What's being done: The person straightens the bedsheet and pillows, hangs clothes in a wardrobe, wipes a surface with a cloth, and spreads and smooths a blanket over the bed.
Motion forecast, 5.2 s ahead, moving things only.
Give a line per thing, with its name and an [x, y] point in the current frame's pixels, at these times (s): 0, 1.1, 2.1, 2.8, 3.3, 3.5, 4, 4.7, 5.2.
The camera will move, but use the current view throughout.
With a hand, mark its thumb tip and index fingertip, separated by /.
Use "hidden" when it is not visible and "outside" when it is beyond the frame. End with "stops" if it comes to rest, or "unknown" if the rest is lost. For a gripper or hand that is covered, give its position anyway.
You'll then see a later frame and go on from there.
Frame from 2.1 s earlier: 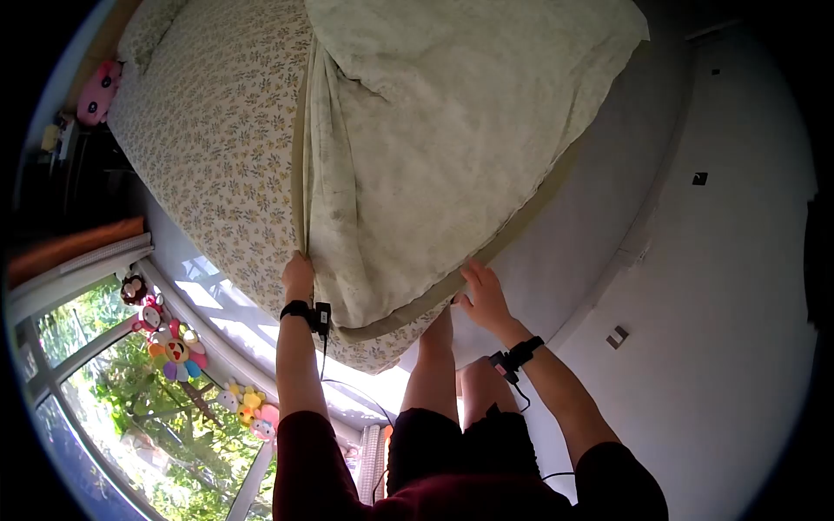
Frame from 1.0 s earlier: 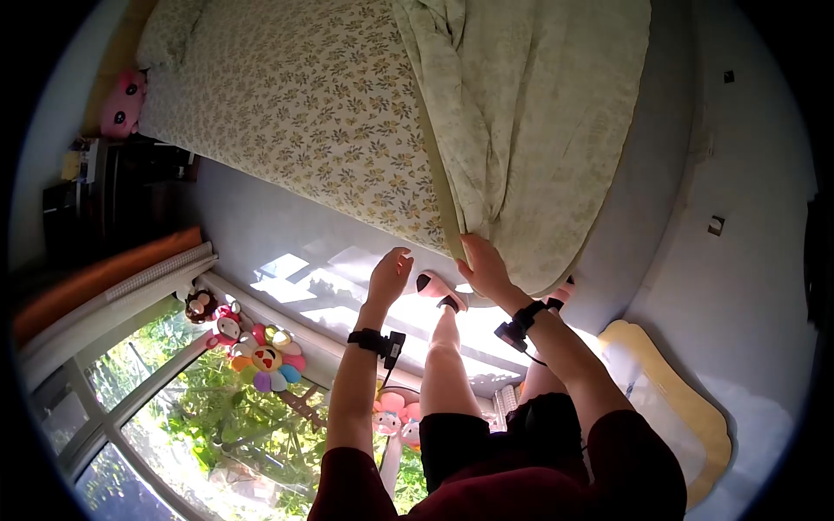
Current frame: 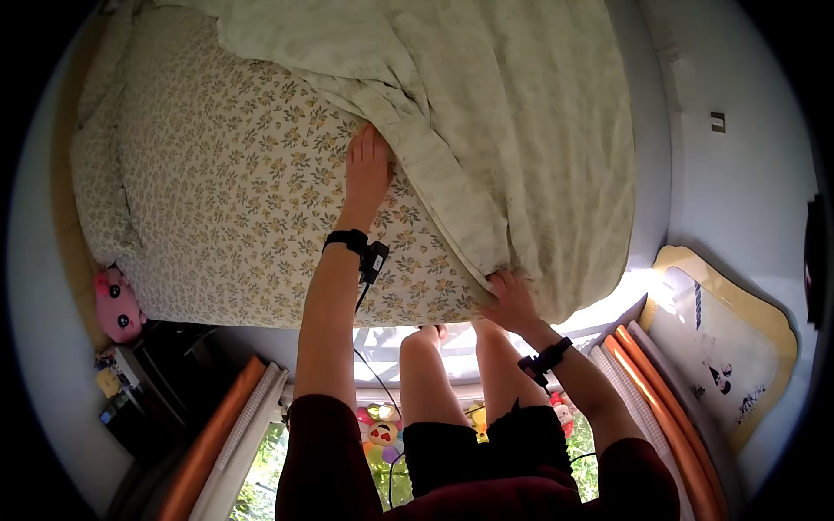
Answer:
light green blanket: [502, 104] [438, 198] [277, 188] [358, 64] [312, 65] [253, 105] [171, 200] [163, 231] [169, 244]
left hand: [387, 161]/[384, 138] [359, 366]/[357, 355] [249, 318]/[246, 306] [215, 245]/[215, 231] [215, 149]/[215, 140] [202, 131]/[213, 131] [144, 270]/[136, 261] [168, 308]/[161, 296] [160, 348]/[160, 349]
right hand: [488, 303]/[492, 280] [529, 356]/[529, 351] [266, 309]/[258, 290] [424, 196]/[433, 188] [288, 184]/[295, 173] [230, 289]/[235, 283] [223, 340]/[221, 333] [230, 355]/[237, 354] [224, 374]/[227, 371]

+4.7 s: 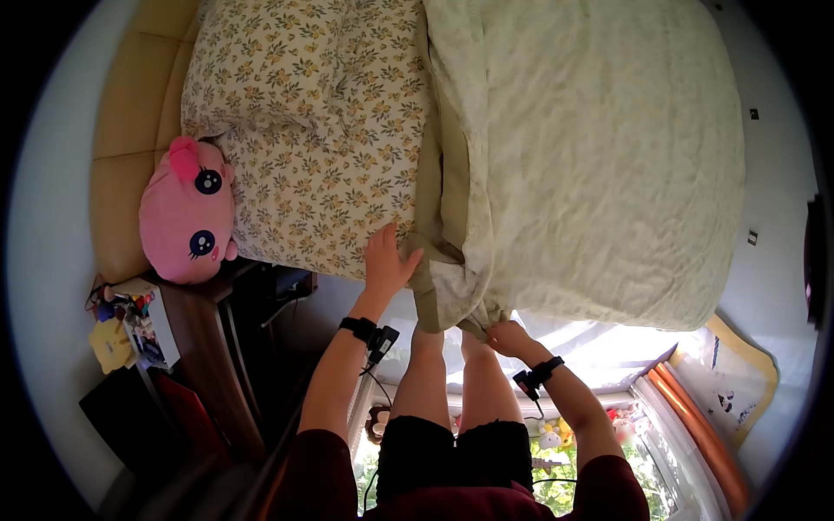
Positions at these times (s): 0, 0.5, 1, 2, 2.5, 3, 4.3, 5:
light green blanket: [573, 156] [532, 171] [505, 162] [575, 158] [632, 198] [655, 200] [701, 224] [708, 218]
left hand: [424, 254]/[410, 229] [297, 317]/[291, 316] [300, 254]/[273, 242] [423, 256]/[409, 225] [564, 307]/[566, 278] [631, 289]/[641, 267] [689, 304]/[696, 285] [699, 316]/[705, 296]
right hand: [486, 344]/[492, 342] [461, 370]/[462, 366] [474, 298]/[469, 282] [552, 306]/[570, 288] [608, 330]/[611, 323] [653, 313]/[648, 320] [710, 318]/[706, 319] [707, 319]/[715, 305]

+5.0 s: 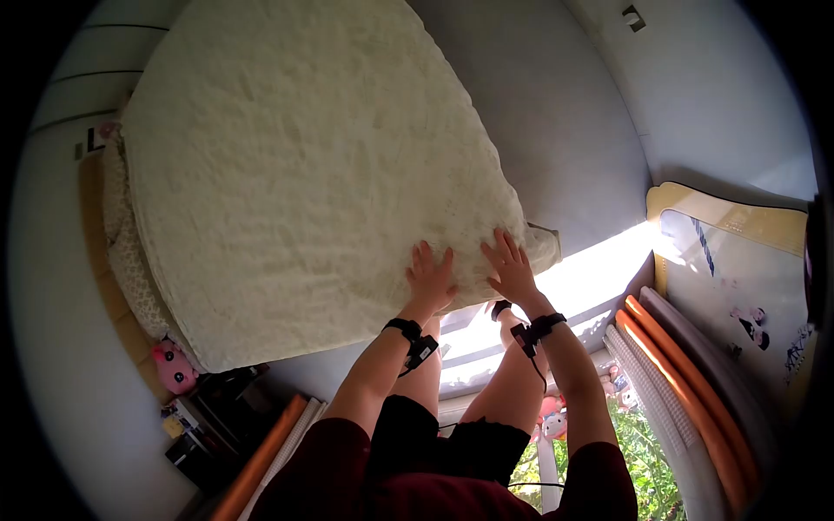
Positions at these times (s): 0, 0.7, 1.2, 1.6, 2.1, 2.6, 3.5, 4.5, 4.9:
light green blanket: [319, 176] [291, 164] [291, 164] [291, 164] [291, 164] [291, 164] [291, 164] outside outside
left hand: [455, 287]/[447, 248] [485, 370]/[460, 361] [531, 508]/[518, 492] [84, 194]/[96, 185] [348, 155]/[329, 182] [350, 46]/[323, 78] outside outside outside
right hand: [493, 276]/[490, 244] [765, 337]/[761, 326] unknown

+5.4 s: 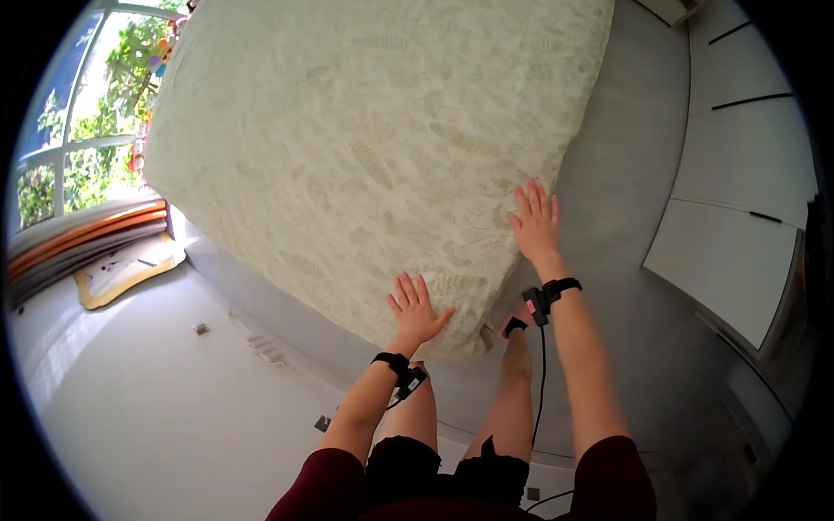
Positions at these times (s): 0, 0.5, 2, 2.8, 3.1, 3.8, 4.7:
light green blanket: [371, 130] [371, 130] [371, 130] outside outside outside outside
left hand: [453, 311]/[422, 276] [480, 290]/[440, 270] outside outside outside outside outside
right hand: [507, 218]/[516, 190] [448, 241]/[438, 202] outside outside outside outside outside

